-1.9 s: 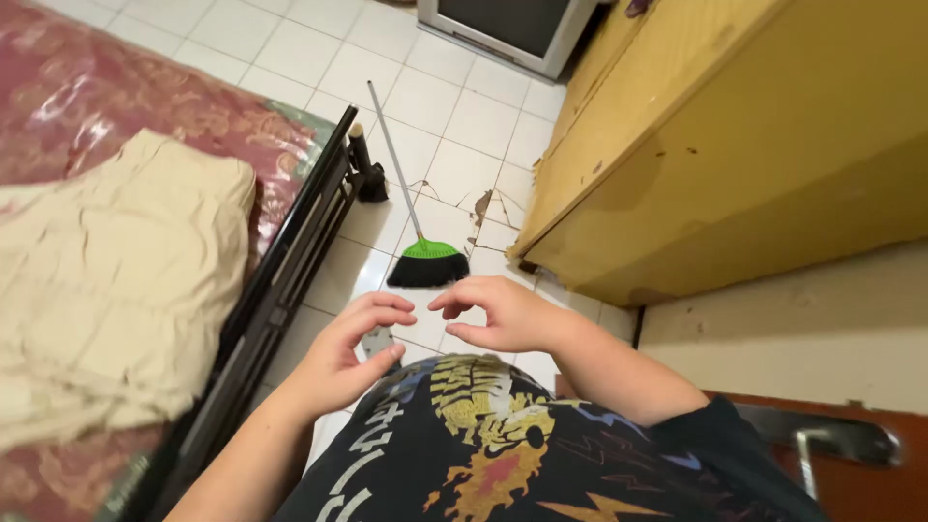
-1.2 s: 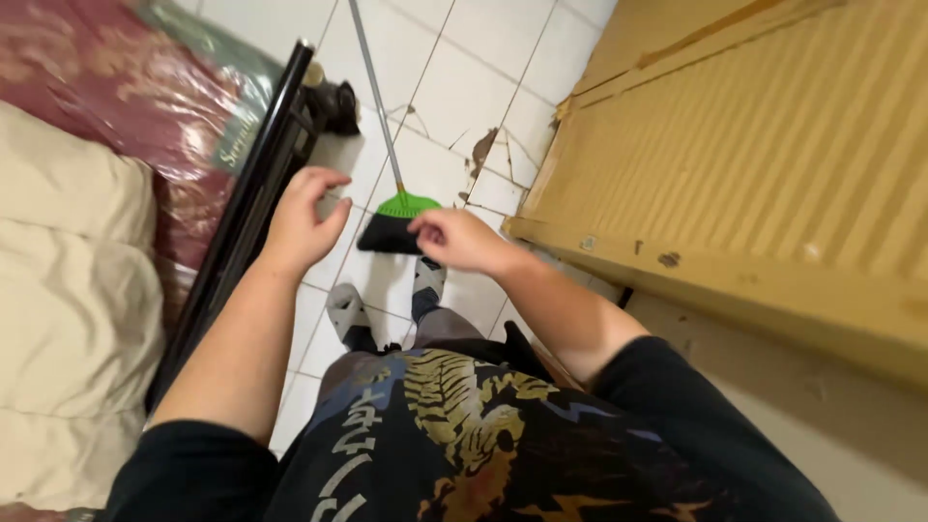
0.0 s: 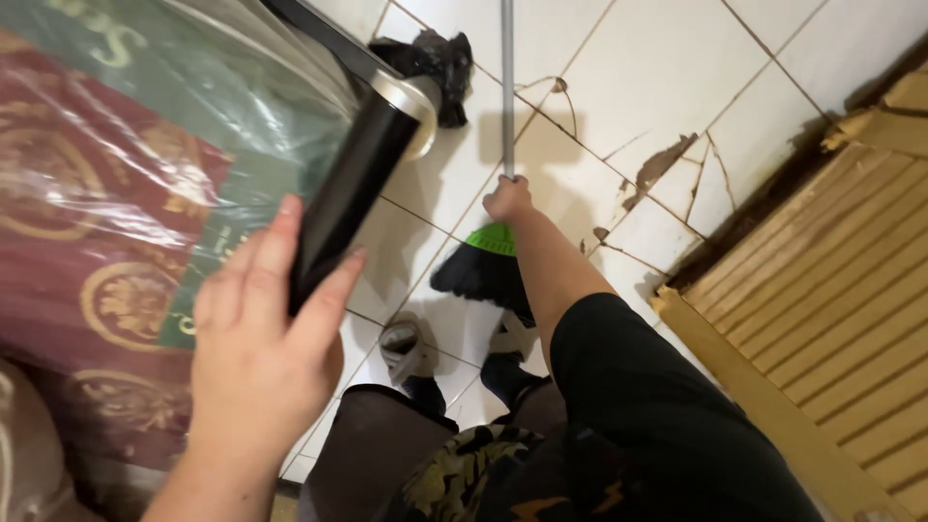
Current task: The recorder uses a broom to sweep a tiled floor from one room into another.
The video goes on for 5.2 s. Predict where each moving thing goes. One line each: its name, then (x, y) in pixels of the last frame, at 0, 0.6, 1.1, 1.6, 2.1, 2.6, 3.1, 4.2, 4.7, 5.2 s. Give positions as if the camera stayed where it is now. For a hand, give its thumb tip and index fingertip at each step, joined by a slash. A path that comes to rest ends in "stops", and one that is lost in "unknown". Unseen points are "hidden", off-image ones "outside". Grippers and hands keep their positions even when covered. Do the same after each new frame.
green broom with black bristles and gray handle: (509, 123) (637, 77) outside hidden hidden hidden hidden hidden hidden hidden
left hand: (321, 301)/(351, 251) (274, 342)/(310, 279) outside unknown
right hand: (486, 195)/(499, 175) (579, 160)/(630, 136) outside unknown

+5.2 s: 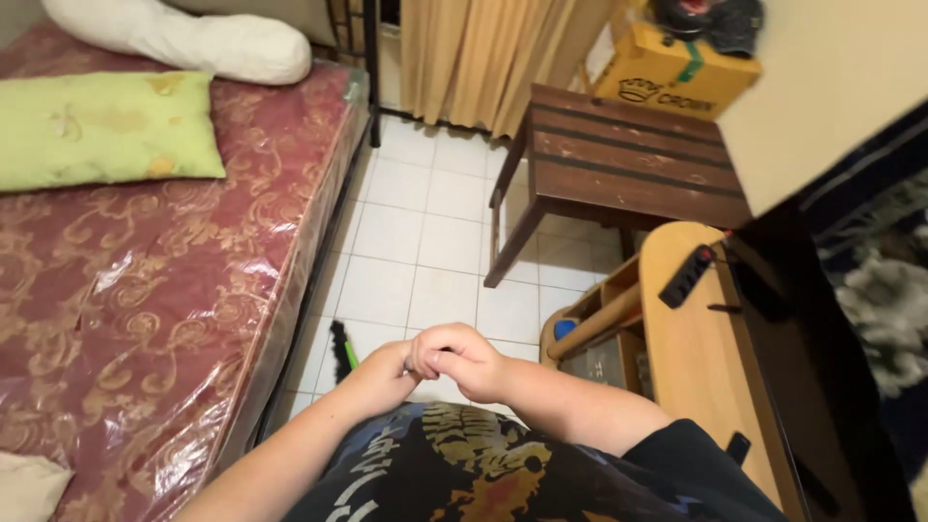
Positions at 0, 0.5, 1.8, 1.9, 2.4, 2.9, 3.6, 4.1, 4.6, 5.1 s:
green broom with black bristles and gray handle: (409, 371) (336, 239) (421, 209) (420, 207) (408, 206) (373, 203) (380, 232) (481, 276) (494, 231) (410, 156)
left hand: (421, 373)/(431, 369) (390, 273)/(397, 270) (421, 219)/(412, 212) (420, 220)/(409, 213) (416, 207)/(402, 196) (359, 207)/(350, 196) (324, 179)/(333, 172) (398, 196)/(408, 189) (435, 204)/(444, 197) (369, 133)/(379, 127)
right hand: (428, 357)/(435, 375) (387, 243)/(374, 250) (469, 203)/(467, 207) (471, 204)/(465, 208) (449, 203)/(459, 217) (417, 204)/(428, 219) (448, 264)/(429, 258) (538, 304)/(529, 302) (550, 247)/(549, 255) (456, 186)/(450, 189)

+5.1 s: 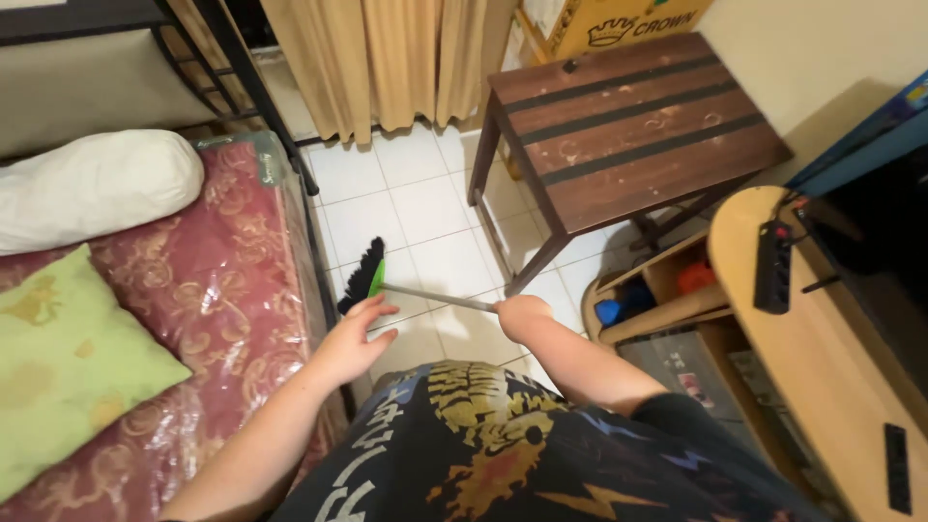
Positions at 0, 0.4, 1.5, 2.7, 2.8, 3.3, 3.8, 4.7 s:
green broom with black bristles and gray handle: (431, 296) (401, 281) (417, 104) (434, 122) (439, 126) (436, 75) (427, 113) (438, 262)
left hand: (395, 334)/(397, 310) (318, 289)/(321, 266) (396, 83)/(399, 70) (421, 31)/(437, 32) (426, 36)/(443, 39) (413, 37)/(430, 40) outside/(418, 1) (456, 136)/(474, 145)
right hand: (509, 314)/(496, 313) (475, 291)/(472, 289) (488, 132)/(469, 126) (456, 157)/(453, 160) (462, 157)/(464, 152) (448, 139)/(452, 131) (428, 151)/(432, 151) (426, 319)/(425, 329)

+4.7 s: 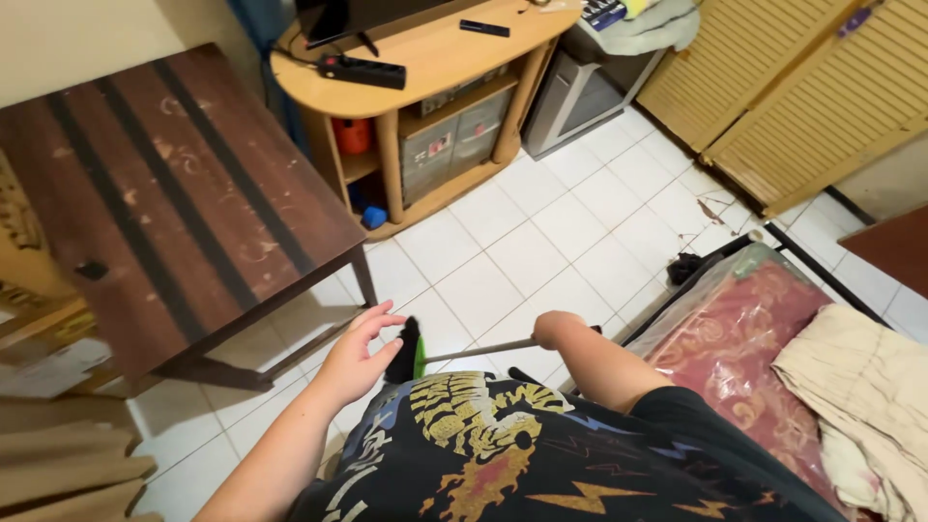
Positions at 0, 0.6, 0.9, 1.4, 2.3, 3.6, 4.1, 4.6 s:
green broom with black bristles and gray handle: (471, 352) (522, 280) (465, 271) (469, 272) (612, 234) (546, 192) (635, 173) (612, 173)
left hand: (397, 346)/(402, 323) (462, 303)/(466, 285) (445, 266)/(453, 250) (406, 203)/(420, 191) (551, 208)/(559, 195) (494, 115)/(502, 106) (599, 127)/(603, 120) (632, 133)/(635, 126)
right hand: (540, 339)/(543, 340) (587, 288)/(583, 291) (542, 282)/(533, 286) (528, 291)/(534, 296) (660, 256)/(655, 258) (603, 210)/(600, 215) (685, 191)/(680, 195) (673, 181)/(656, 186)

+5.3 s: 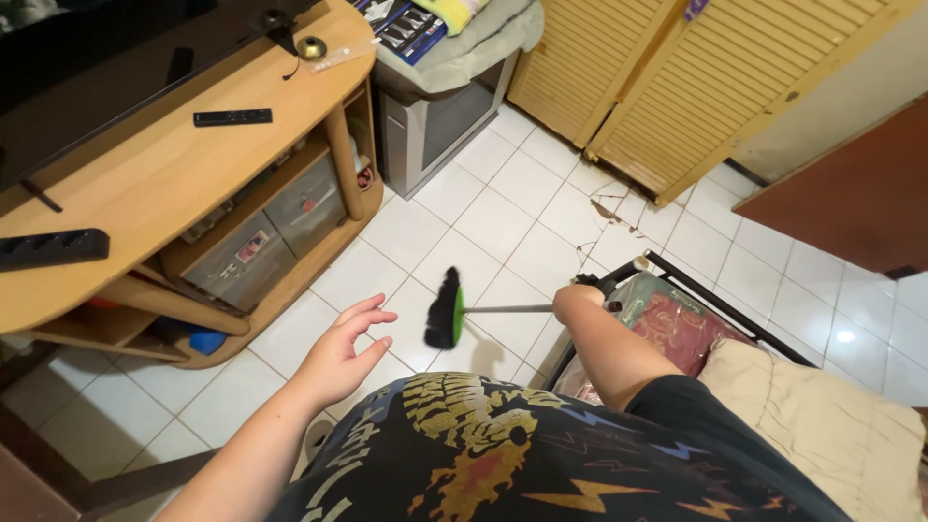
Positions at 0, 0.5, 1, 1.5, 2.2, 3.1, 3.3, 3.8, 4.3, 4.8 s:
green broom with black bristles and gray handle: (503, 309) (488, 268) (356, 285) (412, 267) (554, 250) (478, 215) (487, 210) (525, 185) (502, 201) (573, 248)
left hand: (388, 342)/(395, 321) (367, 316)/(378, 295) (287, 220)/(303, 204) (292, 196)/(310, 182) (445, 191)/(456, 177) (458, 147)/(470, 134) (428, 118)/(442, 106) (405, 91)/(420, 85) (441, 95)/(457, 89) (553, 150)/(566, 139)
right hand: (567, 311)/(567, 310) (549, 287)/(549, 288) (434, 300)/(421, 298) (468, 293)/(469, 296) (600, 272)/(602, 271) (542, 238)/(531, 238) (544, 238)/(543, 242) (558, 220)/(558, 228) (565, 208)/(573, 214) (600, 249)/(598, 252)

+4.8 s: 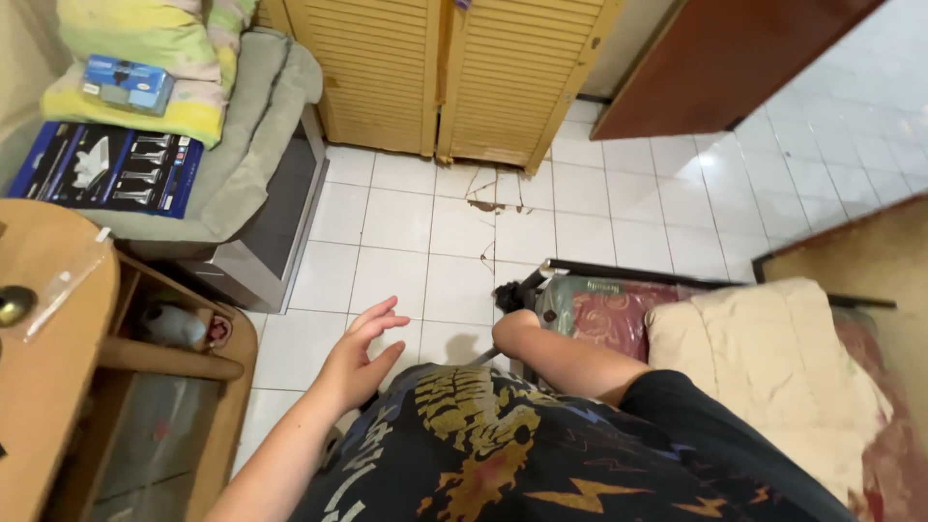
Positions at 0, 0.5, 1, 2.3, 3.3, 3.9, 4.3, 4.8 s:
green broom with black bristles and gray handle: (483, 358) (499, 291) (474, 266) (424, 232) (432, 171) (383, 171) (449, 151) (403, 92)
left hand: (401, 349)/(409, 324) (459, 341)/(460, 317) (436, 331)/(437, 309) (285, 241)/(295, 220) (426, 150)/(431, 136) (322, 75)/(330, 63) (314, 49)/(328, 38) (290, 36)/(300, 22)
right hand: (511, 347)/(510, 346) (550, 266)/(546, 264) (522, 252)/(520, 252) (479, 240)/(481, 241) (503, 171)/(491, 168) (451, 174)/(449, 179) (493, 155)/(498, 160) (452, 90)/(455, 94)

